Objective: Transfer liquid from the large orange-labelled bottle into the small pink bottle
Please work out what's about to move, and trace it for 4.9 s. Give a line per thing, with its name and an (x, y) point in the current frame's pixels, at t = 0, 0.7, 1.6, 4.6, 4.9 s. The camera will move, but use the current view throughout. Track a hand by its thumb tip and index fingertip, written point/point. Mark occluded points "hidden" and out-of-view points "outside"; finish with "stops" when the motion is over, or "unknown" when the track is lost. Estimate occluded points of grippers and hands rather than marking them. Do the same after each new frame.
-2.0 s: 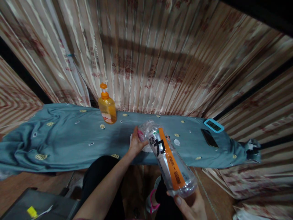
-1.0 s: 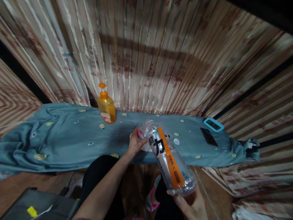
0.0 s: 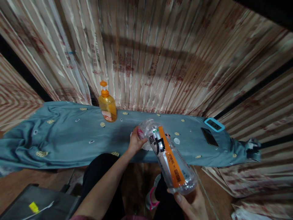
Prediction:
right hand: (175, 190)/(178, 179) (177, 188)/(178, 170) (175, 188)/(179, 179) stops

